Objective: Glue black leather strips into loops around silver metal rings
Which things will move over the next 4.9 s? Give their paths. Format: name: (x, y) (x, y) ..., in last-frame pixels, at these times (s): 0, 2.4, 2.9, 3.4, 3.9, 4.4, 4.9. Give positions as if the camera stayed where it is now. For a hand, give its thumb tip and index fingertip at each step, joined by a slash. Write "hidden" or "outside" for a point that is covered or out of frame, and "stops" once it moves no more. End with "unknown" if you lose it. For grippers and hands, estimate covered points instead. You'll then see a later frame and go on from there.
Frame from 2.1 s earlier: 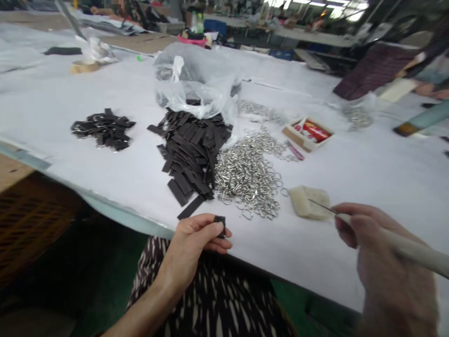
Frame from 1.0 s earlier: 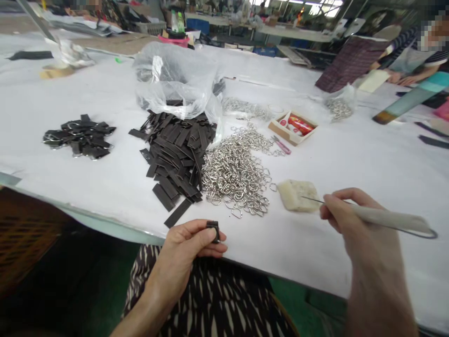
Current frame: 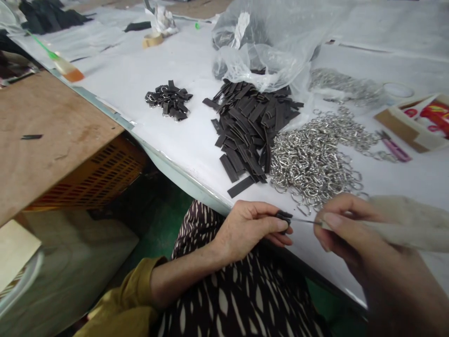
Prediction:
awl with white wrapped handle: (393, 233) hidden hidden (360, 235) (335, 239) (311, 228) (332, 240)
black leather loop with ring: (284, 219) (247, 200) (215, 175) (174, 118) stops
black leather strip: (241, 186) (241, 186) (241, 186) (241, 186) (245, 175) (271, 210) (278, 218)
left hand: (293, 224)/(294, 225) (248, 198)/(249, 195) (214, 174)/(217, 172) (209, 153)/(210, 148) (233, 193)/(240, 188) (274, 211)/(281, 212) (282, 220)/(289, 219)

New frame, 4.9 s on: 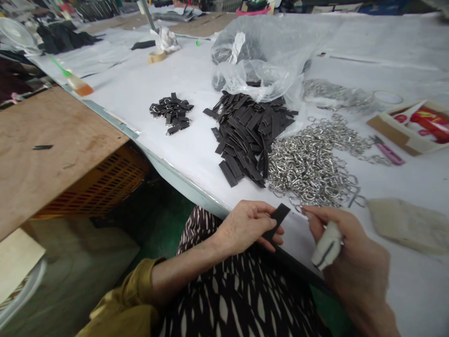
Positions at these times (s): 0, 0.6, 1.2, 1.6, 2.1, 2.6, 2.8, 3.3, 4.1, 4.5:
awl with white wrapped handle: (328, 242) (303, 242) (295, 248) (300, 253) (304, 235) (301, 222) (302, 218) (299, 215) (294, 220) (291, 220)
black leather strip: (276, 221) (277, 222) (261, 209) (261, 211) (261, 206) (262, 204) (263, 204) (259, 203) (253, 203) (252, 203)
silver metal ring: (299, 209) (283, 210) (264, 198) (265, 204) (263, 209) (267, 213) hidden hidden hidden hidden
left hand: (280, 223)/(287, 222) (282, 225)/(283, 199) (271, 214)/(267, 201) (263, 197)/(263, 202) (265, 203)/(267, 206) (270, 211)/(267, 210) (271, 210)/(270, 208) (275, 209)/(279, 209) (266, 207)/(271, 210) (265, 207)/(268, 211)
right hand: (314, 221)/(308, 209) (289, 226)/(286, 213) (284, 239)/(273, 234) (282, 238)/(272, 233) (276, 214)/(285, 206) (272, 209)/(282, 200) (271, 207)/(282, 199) (270, 206)/(280, 200) (267, 206)/(277, 200) (266, 205)/(275, 201)

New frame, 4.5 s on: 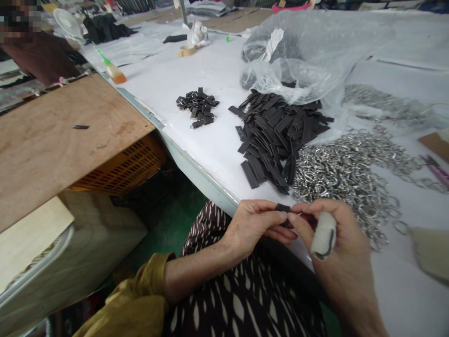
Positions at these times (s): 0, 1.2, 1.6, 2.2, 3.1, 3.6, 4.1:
awl with white wrapped handle: (324, 234) (324, 234) (323, 233) (321, 231) (355, 246) hidden hidden
black leather strip: (283, 209) (284, 211) (284, 210) (285, 211) (284, 215) (301, 219) (318, 230)
silver metal ring: hidden hidden hidden hidden (284, 225) (301, 229) (320, 241)
left hand: (296, 215)/(295, 220) (294, 217)/(296, 221) (292, 217)/(295, 220) (295, 215)/(294, 222) (292, 213)/(293, 222) (315, 219)/(311, 227) (329, 232)/(324, 235)
right hand: (294, 213)/(305, 210) (294, 215)/(305, 212) (294, 214)/(306, 211) (294, 214)/(304, 209) (314, 222)/(326, 219) outside outside

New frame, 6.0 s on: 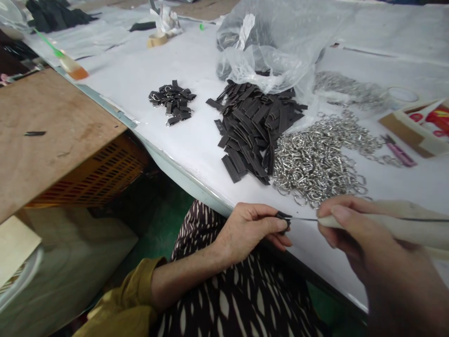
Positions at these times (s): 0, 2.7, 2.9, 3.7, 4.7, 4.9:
awl with white wrapped handle: (393, 227) hidden (379, 238) (304, 220) (320, 234) (348, 249)
black leather strip: (283, 218) (172, 122) hidden hidden hidden hidden
black leather strip: (231, 168) (231, 168) (231, 168) (235, 169) (248, 185) (245, 178)
silver metal ring: hidden hidden hidden hidden (302, 202) (295, 208)
left hand: (291, 224)/(294, 230) (173, 127)/(169, 123) (174, 114)/(170, 111) (228, 173)/(232, 170) (239, 190)/(241, 190) (241, 182)/(246, 186)

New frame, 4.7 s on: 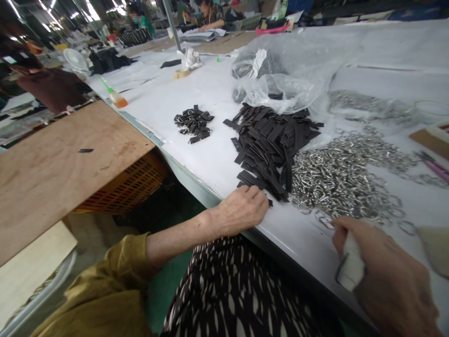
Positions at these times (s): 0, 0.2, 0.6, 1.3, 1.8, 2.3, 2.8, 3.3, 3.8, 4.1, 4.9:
awl with white wrapped handle: (351, 260) (384, 277) (376, 271) (372, 277) (326, 275) (324, 283) (348, 273) (350, 267) (351, 260) (350, 261) (341, 256)
black leather strip: (267, 201) (264, 194) (290, 232) (301, 240) (284, 225) (284, 228) (291, 222) (291, 224) (294, 228) (291, 230) (285, 227)
silver metal ring: (326, 223) (319, 228) (311, 227) (299, 238) (284, 221) (286, 229) (290, 228) hidden hidden hidden hidden
left hand: (257, 206)/(259, 206) (259, 198)/(265, 202) (293, 234)/(298, 243) (289, 241)/(310, 242) (292, 230)/(295, 223) (289, 225)/(283, 225) (290, 223)/(302, 227) (296, 231)/(304, 228) (297, 235)/(308, 237) (300, 236)/(308, 235) (296, 232)/(301, 235)
right hand: (341, 238)/(334, 224) (334, 240)/(337, 230) (326, 234)/(330, 226) (318, 241)/(316, 240) (310, 255)/(293, 247) (300, 253)/(294, 251) (304, 235)/(311, 228) (305, 235)/(311, 225) (304, 232)/(312, 227) (301, 235)/(310, 230) (297, 232)/(305, 229)

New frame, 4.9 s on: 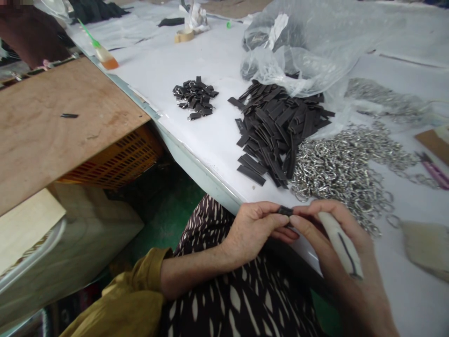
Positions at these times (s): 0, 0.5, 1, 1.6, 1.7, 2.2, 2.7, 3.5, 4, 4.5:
awl with white wrapped handle: (340, 242) (338, 242) (334, 243) (335, 241) (337, 242) (348, 240) (344, 243) (429, 257) outside hidden
black leather strip: (286, 212) (284, 211) (283, 209) (281, 210) (283, 211) (290, 220) (287, 216) (285, 213) (295, 214) (313, 225)
silver metal ring: hidden hidden hidden (283, 221) (284, 223) (289, 232) (286, 229) (284, 225) (293, 226) (312, 237)
left hand: (297, 217)/(300, 220) (293, 216)/(297, 221) (289, 214)/(293, 218) (291, 215)/(289, 216) (292, 217)/(291, 218) (297, 226)/(298, 227) (295, 222)/(296, 226) (296, 217)/(293, 223) (302, 217)/(299, 223) (326, 230)/(320, 235)
right hand: (297, 217)/(305, 215) (295, 217)/(303, 214) (295, 217)/(303, 215) (295, 216)/(303, 214) (296, 215)/(305, 214) (302, 219)/(313, 218) (299, 219)/(309, 214) (395, 241)/(376, 222) outside outside

